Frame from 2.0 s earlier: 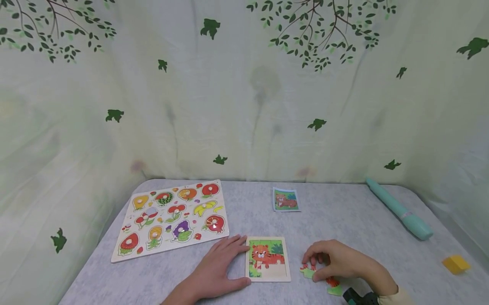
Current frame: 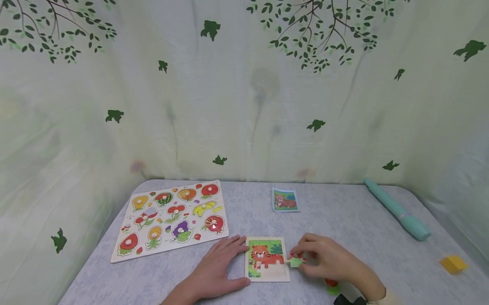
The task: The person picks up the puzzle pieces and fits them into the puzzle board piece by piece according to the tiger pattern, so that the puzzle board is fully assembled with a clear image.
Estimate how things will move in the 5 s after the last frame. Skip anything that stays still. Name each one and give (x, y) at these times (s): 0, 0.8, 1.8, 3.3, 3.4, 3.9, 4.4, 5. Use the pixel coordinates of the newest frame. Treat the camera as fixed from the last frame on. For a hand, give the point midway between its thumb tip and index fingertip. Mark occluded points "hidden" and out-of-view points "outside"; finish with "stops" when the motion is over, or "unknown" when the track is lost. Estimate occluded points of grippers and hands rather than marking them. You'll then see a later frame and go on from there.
green and orange jigsaw piece with tiger front paws: (295, 261) (282, 259) (270, 266) (267, 270) stops
right hand: (286, 261) (275, 260) (262, 266) (259, 271) stops

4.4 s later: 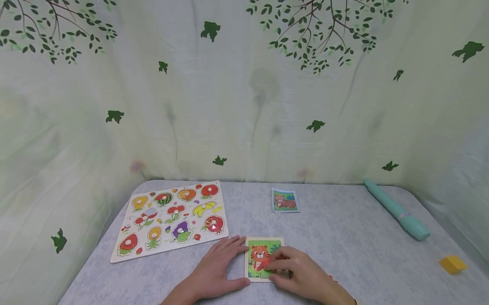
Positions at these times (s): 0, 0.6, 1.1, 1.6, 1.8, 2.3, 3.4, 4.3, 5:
right hand: (260, 274) (260, 274) (260, 275) (260, 274) (260, 274) (259, 274) (259, 274) (263, 268) (277, 265)

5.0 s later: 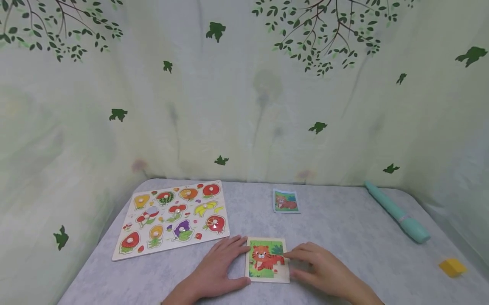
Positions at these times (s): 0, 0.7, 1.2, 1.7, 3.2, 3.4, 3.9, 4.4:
orange and green corner jigsaw piece: hidden hidden (333, 288) (333, 288) (331, 282) (328, 279) (324, 276) (317, 275)
right hand: (278, 266) (295, 270) (305, 276) (313, 283) (323, 283) (320, 281) (313, 278) (306, 275)

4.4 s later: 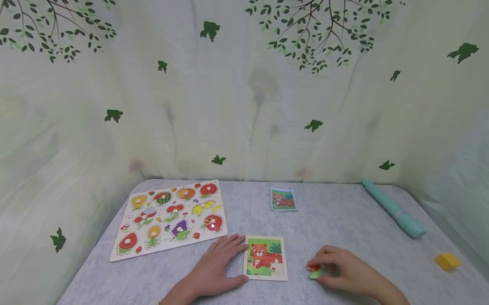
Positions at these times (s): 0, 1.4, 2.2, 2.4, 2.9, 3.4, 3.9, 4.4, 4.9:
orange and green corner jigsaw piece: (314, 271) (291, 267) (280, 270) stops
right hand: (304, 272) (282, 270) (272, 273) (270, 274) stops

